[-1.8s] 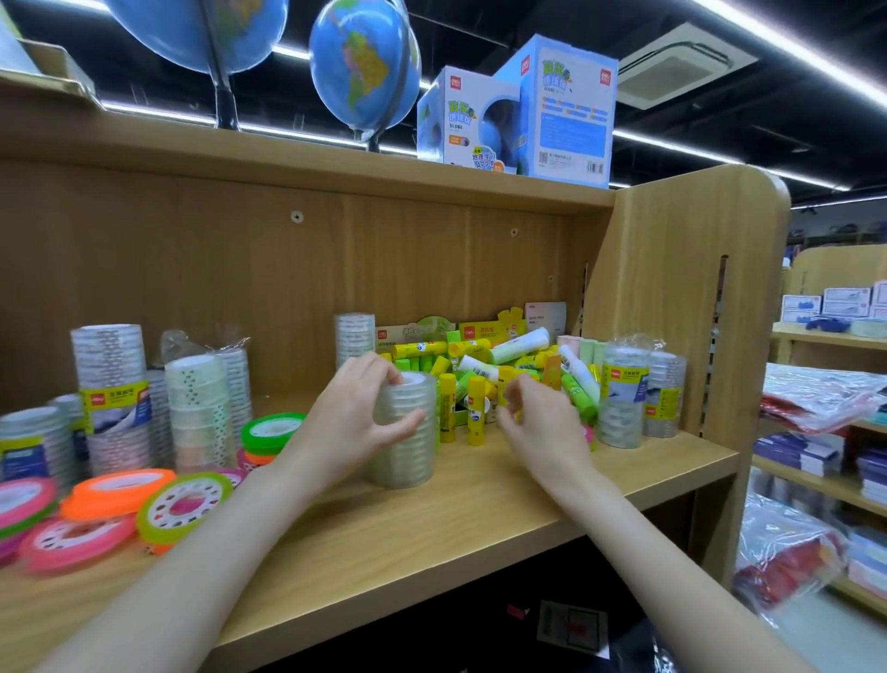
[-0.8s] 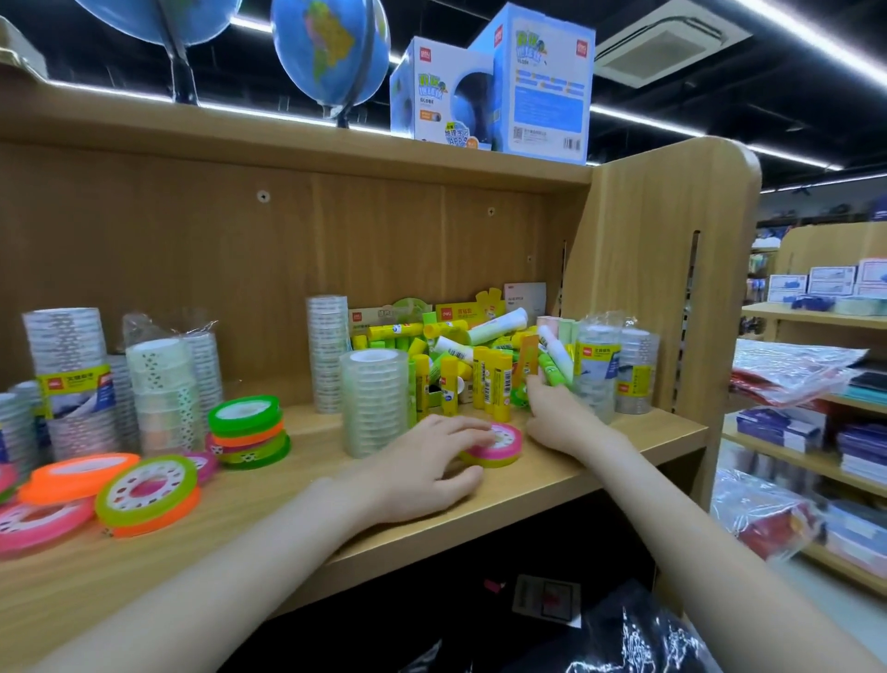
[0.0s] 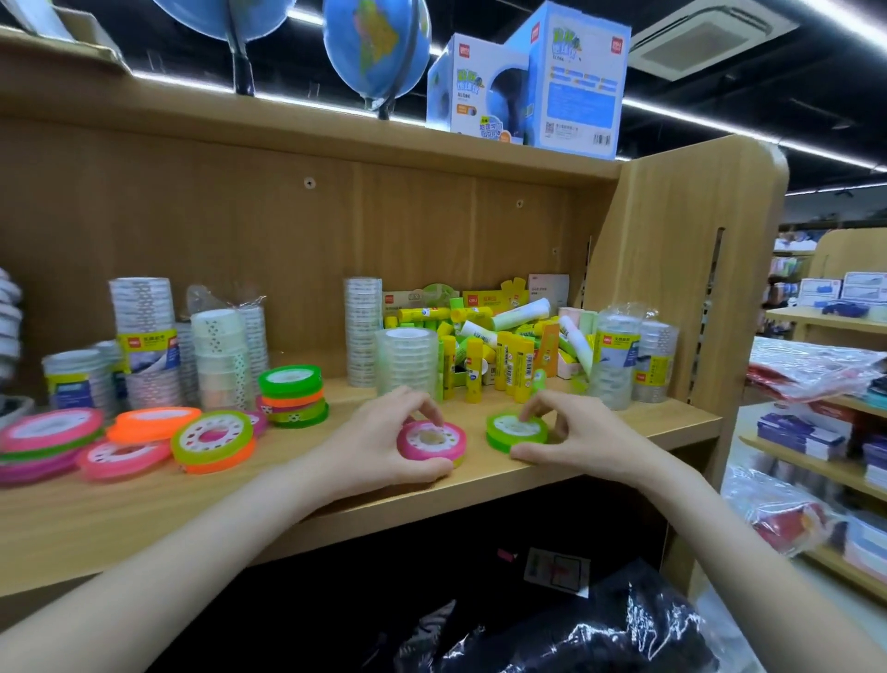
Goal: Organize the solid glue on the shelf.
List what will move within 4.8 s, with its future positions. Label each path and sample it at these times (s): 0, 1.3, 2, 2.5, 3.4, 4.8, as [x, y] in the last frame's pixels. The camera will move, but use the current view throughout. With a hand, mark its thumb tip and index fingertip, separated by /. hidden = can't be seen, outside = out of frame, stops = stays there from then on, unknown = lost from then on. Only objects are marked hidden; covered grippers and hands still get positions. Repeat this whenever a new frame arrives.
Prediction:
wide stack of clear tape rolls: [407, 364] [407, 364] [419, 380] [423, 381] [419, 381] [341, 354]
pink tape roll: [431, 440] [171, 401] stops
green tape roll: [517, 432] [316, 366] [302, 358] stops
green glue stick: hidden hidden [550, 389] [557, 403] [547, 362] [547, 363]
tall wrapped clear tape pack with yellow label: [614, 361] [614, 361] [614, 361] [614, 361] [614, 361] [587, 362]
left hand: [458, 469]/[447, 425] [329, 383]/[340, 366] [437, 346]/[439, 336] [439, 358]/[439, 342] [441, 375]/[440, 335] [497, 391]/[500, 365]
right hand: [507, 449]/[517, 420] [482, 411]/[469, 414] [543, 376]/[561, 378] [547, 385]/[564, 384] [560, 360]/[561, 320] [568, 394]/[598, 366]

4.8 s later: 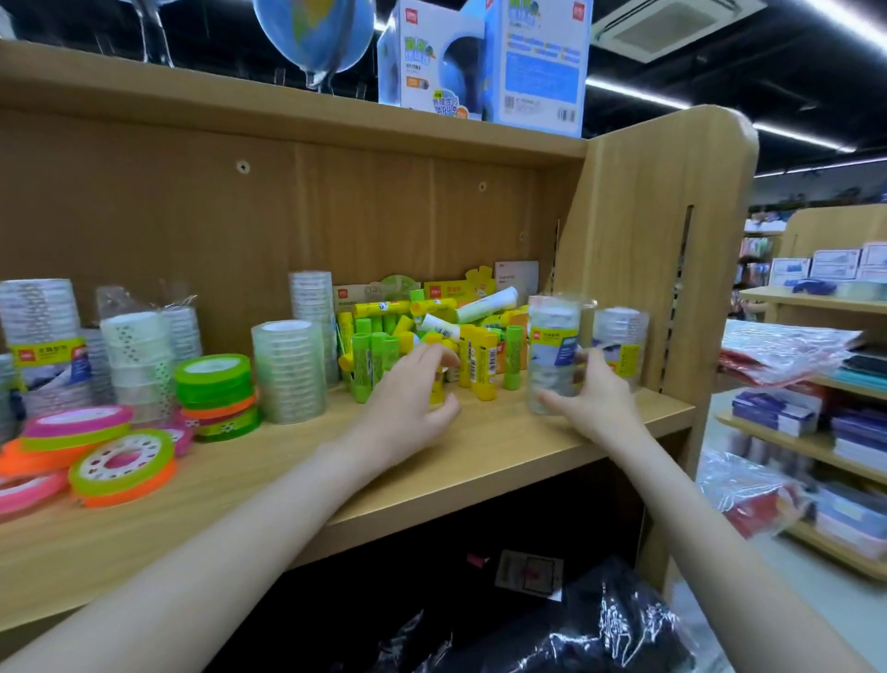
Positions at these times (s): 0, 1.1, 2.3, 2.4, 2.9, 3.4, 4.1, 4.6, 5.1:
tall wrapped clear tape pack with yellow label: [553, 354] [306, 412] [208, 389] stops
short wrapped clear tape pack with yellow label: [619, 346] [401, 402] [279, 388] stops
pastel green and white glue stick: hidden [538, 350] [541, 341] [546, 344] [571, 337] [592, 345] [589, 335] stops
yellow glue stick: hidden [557, 345] [557, 345] [557, 345] [557, 345] [557, 345] [563, 357] [567, 346] [595, 354]
left hand: [455, 391]/[458, 361] [331, 461]/[301, 390] [352, 425]/[373, 367] [397, 424]/[418, 372] [439, 397]/[447, 358] [441, 389]/[450, 352] [445, 391]/[452, 359] [442, 388]/[451, 359] [441, 395]/[445, 377]
right hand: [534, 389]/[565, 358] [376, 406]/[398, 327] [522, 391]/[536, 362] [550, 399]/[563, 366] [582, 344]/[598, 342] [579, 330]/[596, 335] [569, 347]/[569, 337] [565, 353]/[574, 345] [580, 364]/[593, 361]

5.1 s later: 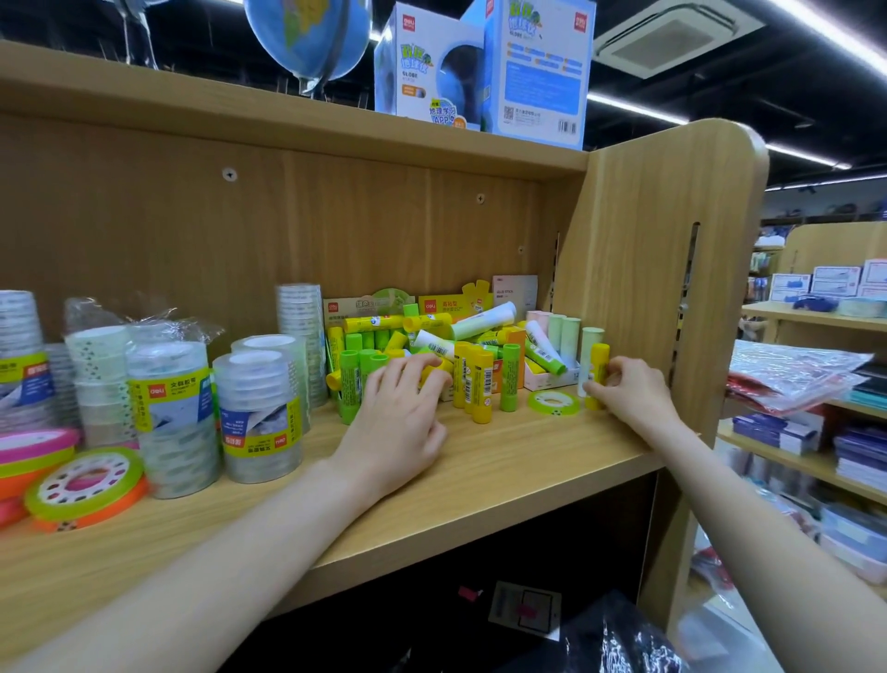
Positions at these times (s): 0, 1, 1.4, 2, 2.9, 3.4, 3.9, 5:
lime green tape roll: [553, 402] [31, 583] outside outside hidden hidden hidden hidden
pair of green and white glue sticks: [543, 350] [543, 350] [543, 350] [543, 350] [547, 366] [550, 358] [551, 342] [534, 425]
left hand: [433, 420]/[438, 399] outside outside outside/[2, 446] [506, 378]/[495, 350] [505, 377]/[494, 356] [521, 368]/[506, 331] [535, 429]/[544, 399]
right hand: [580, 386]/[594, 383] [104, 579]/[92, 569] [90, 504]/[90, 488] [307, 495]/[320, 434] [532, 355]/[511, 330] [526, 346]/[517, 332] [539, 329]/[546, 309] [563, 384]/[553, 377]

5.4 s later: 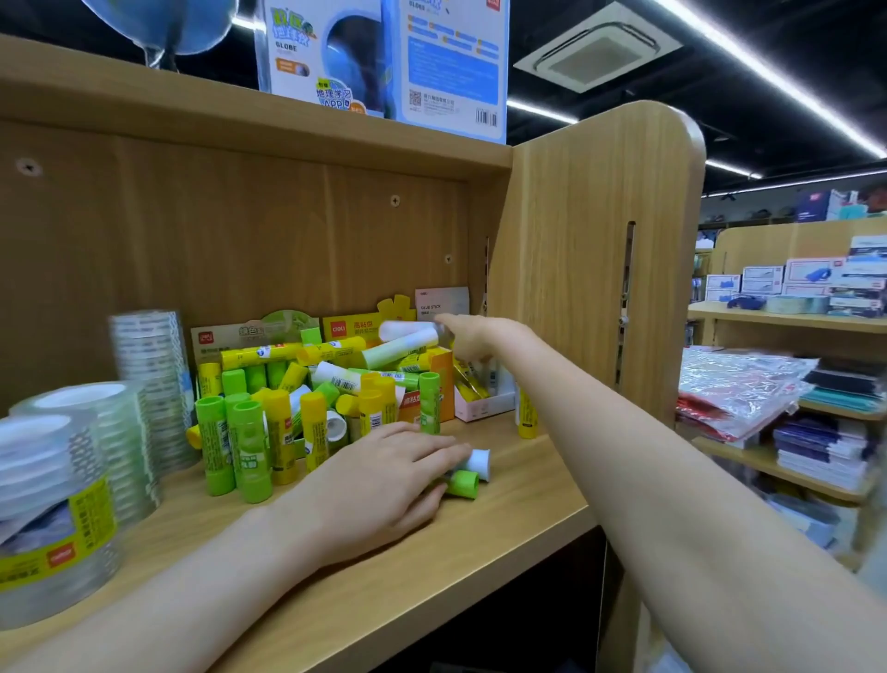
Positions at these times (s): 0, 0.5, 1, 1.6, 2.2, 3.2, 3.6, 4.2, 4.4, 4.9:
yellow glue stick: [527, 411] [527, 411] [527, 411] [527, 411] [527, 411] [509, 408] [470, 407] hidden hidden hidden
pair of green and white glue sticks: [466, 473] [463, 473] [464, 475] [464, 474] [460, 475] [455, 481] [449, 480] stops
pale lavender glue stick: [410, 332] [440, 331] [445, 339] stops
pair of yellow glue sticks: [468, 382] [468, 382] [475, 381] [484, 356] [510, 455] [466, 463] [469, 460] [481, 458] [473, 460] [473, 460]
yellow glue stick: hidden hidden hidden [467, 395] [467, 395] [467, 395] [467, 395] [467, 395] [462, 372] [484, 377]
left hand: [446, 477]/[463, 453] [445, 479]/[465, 455] [448, 483]/[463, 459] [448, 486]/[465, 465] [462, 485]/[474, 425] [491, 463]/[485, 429] [492, 466]/[493, 390] [484, 470]/[496, 419] [475, 469]/[496, 417] [476, 463]/[489, 419]
right hand: [459, 345]/[438, 323] [461, 369]/[455, 356] [469, 366]/[468, 350] [467, 332]/[478, 335] [500, 415]/[501, 426] [496, 403]/[492, 366] [490, 400]/[473, 370] [498, 367]/[473, 371] [457, 370]/[441, 373] [469, 364]/[476, 359]

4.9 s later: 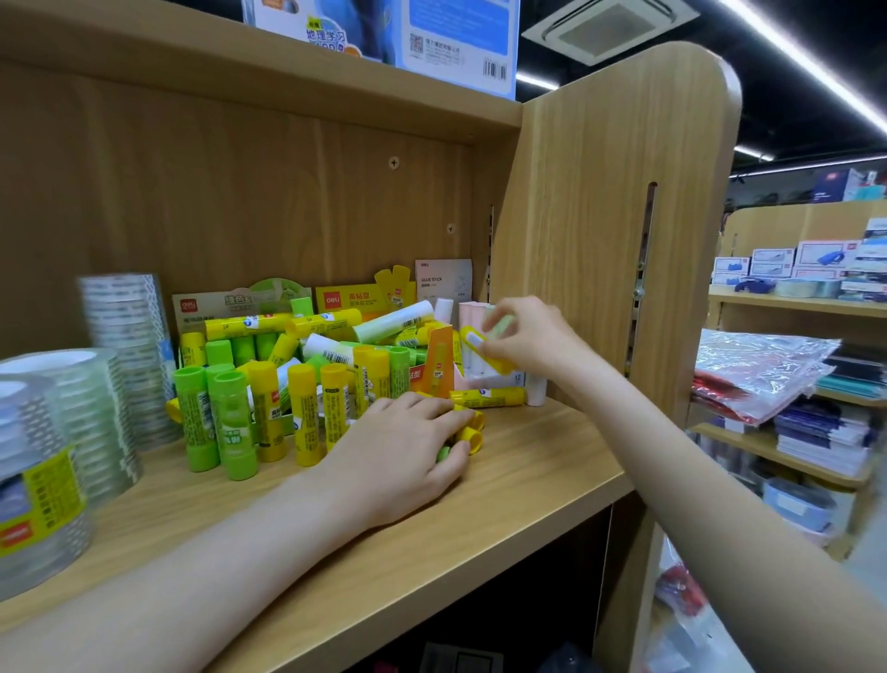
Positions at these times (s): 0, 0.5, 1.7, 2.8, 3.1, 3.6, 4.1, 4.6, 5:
pale lavender glue stick: [443, 312] [443, 312] [463, 326] [463, 334] [468, 335] [468, 335] [468, 335] hidden hidden
yellow glue stick: [486, 351] [492, 424] stops
pale blue glue stick: hidden hidden hidden hidden hidden [466, 277] [503, 240] [492, 284] [455, 316]
left hand: [476, 441]/[490, 396] [481, 450]/[498, 397] [498, 451]/[506, 392] [495, 446]/[507, 395] [495, 447]/[505, 396] [497, 447]/[508, 395] [493, 446]/[508, 393] stops
right hand: [470, 338]/[478, 333] [491, 346]/[458, 344] [503, 305]/[475, 308] [453, 296]/[462, 292] [465, 298]/[460, 296] [465, 283]/[479, 271] [496, 251]/[496, 245] [465, 297]/[488, 243] [443, 306]/[452, 297]

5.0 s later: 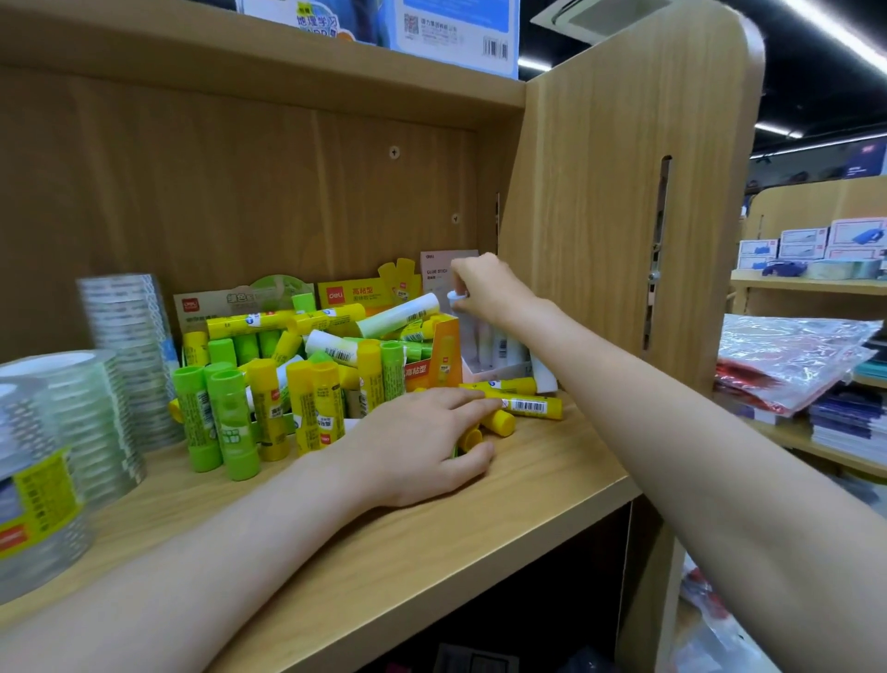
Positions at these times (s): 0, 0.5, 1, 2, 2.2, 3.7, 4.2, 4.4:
pastel green and white glue stick: [543, 370] [543, 370] [543, 370] [526, 321] [488, 315] [471, 332] stops
green and white gradient glue stick: [399, 315] [399, 315] [399, 315] [399, 315] [399, 315] [399, 315] [451, 276] [484, 282]
left hand: [501, 437]/[513, 387] [501, 442]/[516, 388] [505, 440]/[514, 386] [502, 444]/[514, 388] [500, 444]/[515, 386] [494, 441]/[497, 401] [484, 443]/[494, 394] [484, 445]/[498, 395]
right hand: [450, 299]/[459, 289] [453, 305]/[462, 296] [481, 288]/[462, 291] [512, 335]/[491, 276] [475, 300]/[480, 278] [471, 304]/[452, 288] [463, 244]/[465, 230] [496, 247]/[499, 243]

